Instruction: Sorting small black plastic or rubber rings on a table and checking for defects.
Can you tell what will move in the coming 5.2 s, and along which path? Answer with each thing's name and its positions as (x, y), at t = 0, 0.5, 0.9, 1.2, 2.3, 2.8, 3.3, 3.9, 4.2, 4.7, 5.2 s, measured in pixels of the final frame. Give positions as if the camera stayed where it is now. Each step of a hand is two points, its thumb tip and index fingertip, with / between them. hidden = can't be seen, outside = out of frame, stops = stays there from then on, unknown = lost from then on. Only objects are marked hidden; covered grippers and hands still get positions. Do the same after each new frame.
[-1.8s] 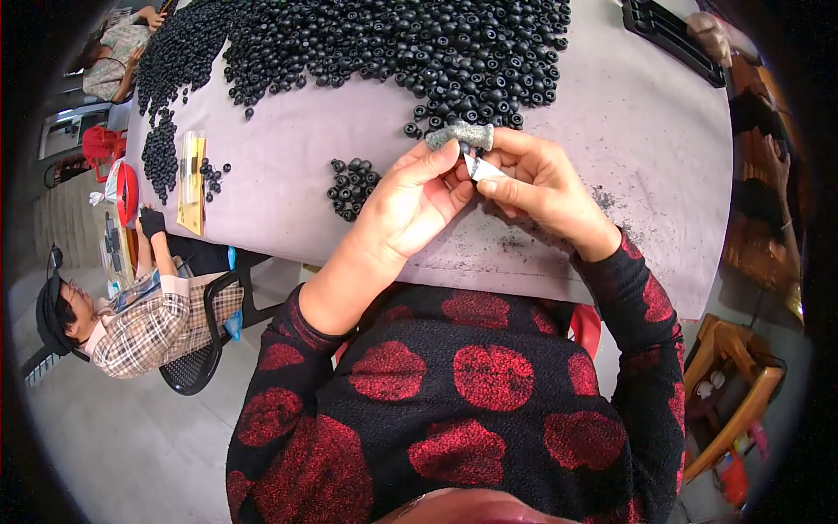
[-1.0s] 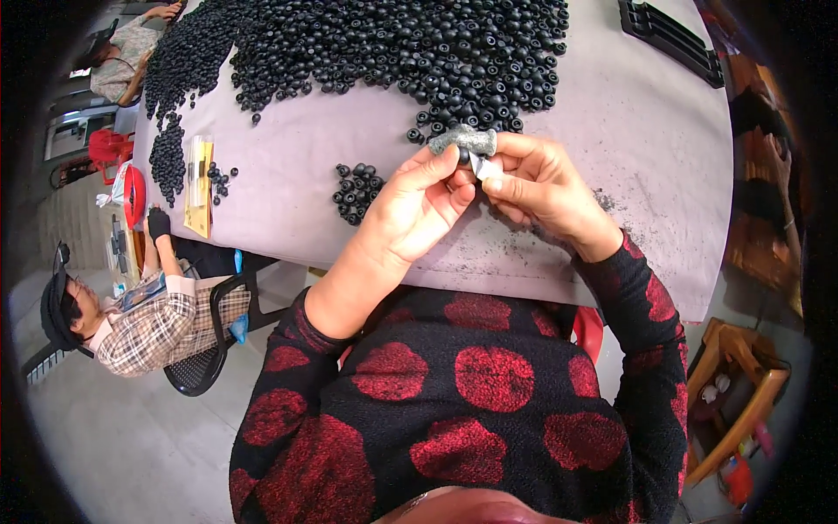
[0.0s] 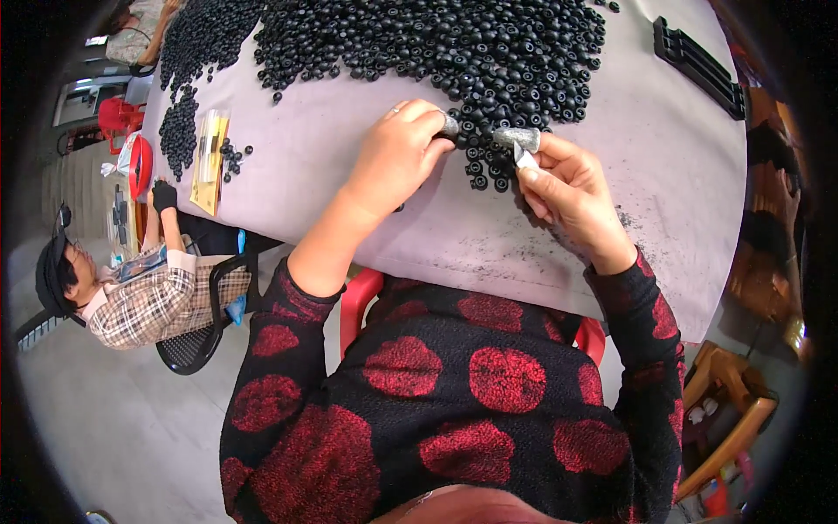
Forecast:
small blade with white wrapped handle: (525, 159) (526, 156) (528, 165) (523, 183) (506, 177) (506, 176) (504, 174) (504, 177) (506, 178) (526, 152) (515, 150)
small black ring: hidden hidden (451, 133) (498, 147) (490, 157) (489, 157) (489, 158) (491, 158) (491, 161) hidden hidden
left hand: (448, 142)/(441, 133) (429, 136)/(428, 130) (436, 130)/(440, 120) (474, 138)/(490, 127) (479, 150)/(495, 137) (476, 148)/(493, 134) (476, 149)/(494, 135) (480, 148)/(494, 136) (481, 152)/(498, 141) (364, 129)/(366, 115) (434, 124)/(435, 105)
right hand: (522, 171)/(503, 145) (522, 166)/(505, 149) (525, 177)/(506, 145) (525, 196)/(503, 144) (508, 183)/(485, 157) (509, 185)/(482, 148) (507, 184)/(479, 155) (506, 187)/(483, 159) (509, 186)/(484, 164) (526, 164)/(505, 129) (510, 158)/(493, 133)

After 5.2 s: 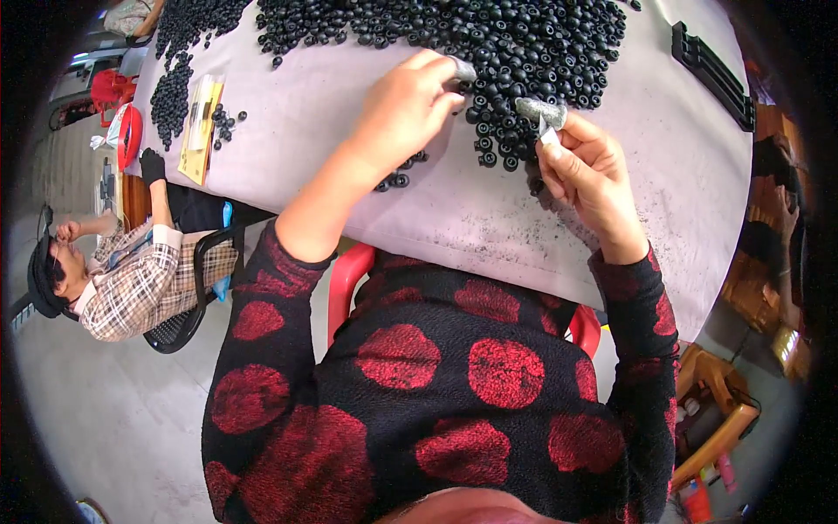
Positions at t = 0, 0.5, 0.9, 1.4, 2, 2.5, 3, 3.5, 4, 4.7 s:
small blade with white wrapped handle: (549, 135) (534, 130) (535, 150) (532, 160) (538, 165) (540, 161) (536, 165) (547, 154) (566, 145) (562, 140)
small black ring: hidden hidden (494, 117) (510, 131) (520, 144) (519, 141) (518, 145) (522, 144) hidden hidden
left hand: (457, 98)/(460, 77) (456, 88)/(457, 77) (485, 112)/(493, 84) (495, 121)/(511, 110) (507, 135)/(524, 122) (508, 132)/(528, 118) (506, 133)/(524, 120) (508, 136)/(526, 121) (410, 133)/(410, 122) (487, 96)/(492, 78)
right hand: (544, 143)/(525, 114) (531, 138)/(516, 126) (536, 160)/(516, 114) (531, 174)/(507, 131) (542, 175)/(512, 151) (544, 173)/(515, 139) (541, 175)/(511, 146) (548, 161)/(523, 143) (565, 154)/(544, 129) (562, 150)/(540, 128)

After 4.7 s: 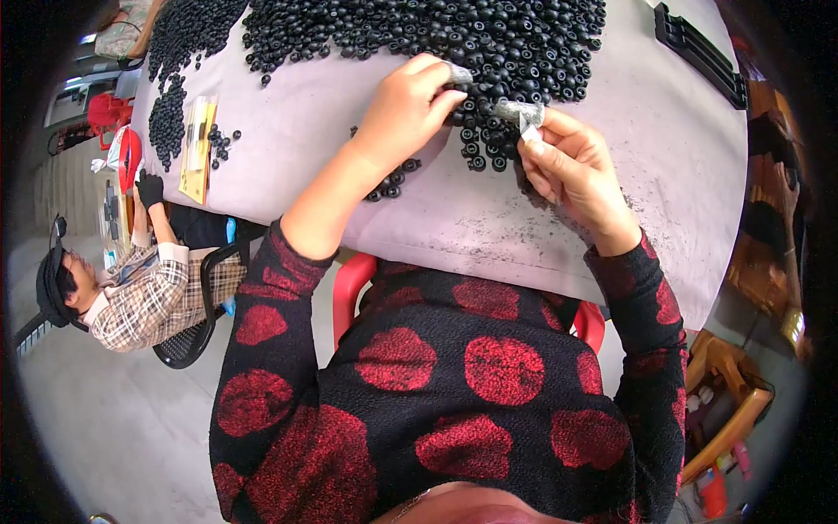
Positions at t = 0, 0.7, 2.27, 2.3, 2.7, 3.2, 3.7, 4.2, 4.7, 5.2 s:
small blade with white wrapped handle: (529, 131) (519, 157) (521, 162) (521, 162) (532, 160) (527, 162) (538, 141) (540, 140) (529, 161) (529, 171)
small black ring: (462, 89) (504, 125) (499, 140) (499, 140) (506, 143) (505, 148) hidden hidden hidden hidden
small black ring: hidden hidden hidden hidden hidden hidden hidden (470, 117) (493, 122) (512, 142)
left hand: (457, 97)/(460, 80) (481, 120)/(493, 124) (482, 133)/(492, 126) (483, 134)/(493, 126) (491, 133)/(501, 128) (490, 140)/(504, 128) (368, 130)/(369, 119) (467, 122)/(470, 104) (472, 114)/(488, 104) (490, 136)/(508, 125)
right hand: (528, 141)/(507, 122) (519, 167)/(499, 120) (522, 173)/(498, 159) (523, 173)/(499, 161) (532, 169)/(507, 155) (528, 174)/(500, 156) (538, 151)/(515, 124) (540, 147)/(520, 134) (530, 174)/(510, 118) (534, 185)/(502, 129)

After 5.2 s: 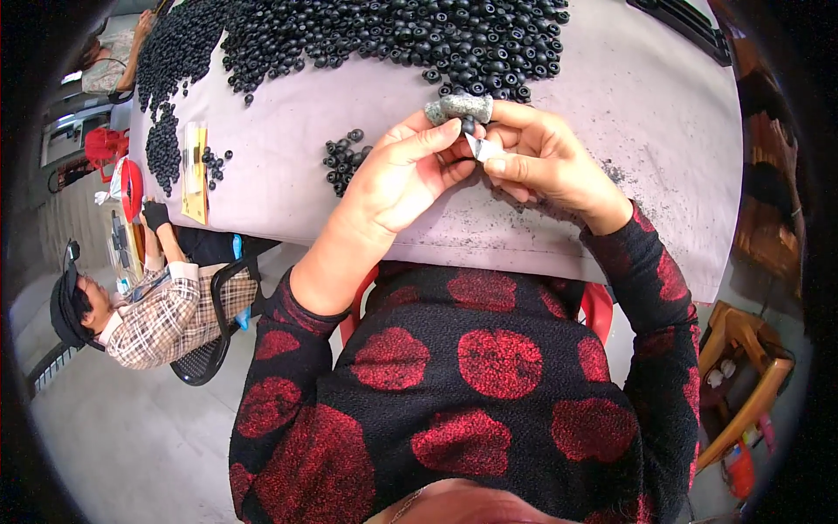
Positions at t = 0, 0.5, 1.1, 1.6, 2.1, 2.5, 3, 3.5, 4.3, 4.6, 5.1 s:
small blade with white wrapped handle: (484, 149) (486, 143) (485, 147) (496, 141) (491, 149) (496, 134) (505, 118) (507, 114) (484, 150) stops
small black ring: hidden hidden hidden hidden hidden hidden hidden (450, 102) (466, 130) stops
left hand: (444, 123)/(462, 110) (443, 123)/(458, 115) (445, 126)/(462, 116) (450, 129)/(468, 112) (451, 132)/(467, 114) (453, 133)/(470, 113) (382, 138)/(378, 124) (447, 112)/(447, 92) (444, 128)/(466, 105) (444, 131)/(467, 108) (443, 131)/(468, 114)
right hand: (488, 162)/(455, 115) (489, 159)/(457, 120) (489, 159)/(463, 142) (498, 151)/(467, 131) (494, 158)/(461, 134) (497, 145)/(469, 132) (505, 126)/(482, 110) (506, 125)/(483, 101) (488, 165)/(456, 120) (487, 168)/(455, 128) (486, 168)/(454, 131)

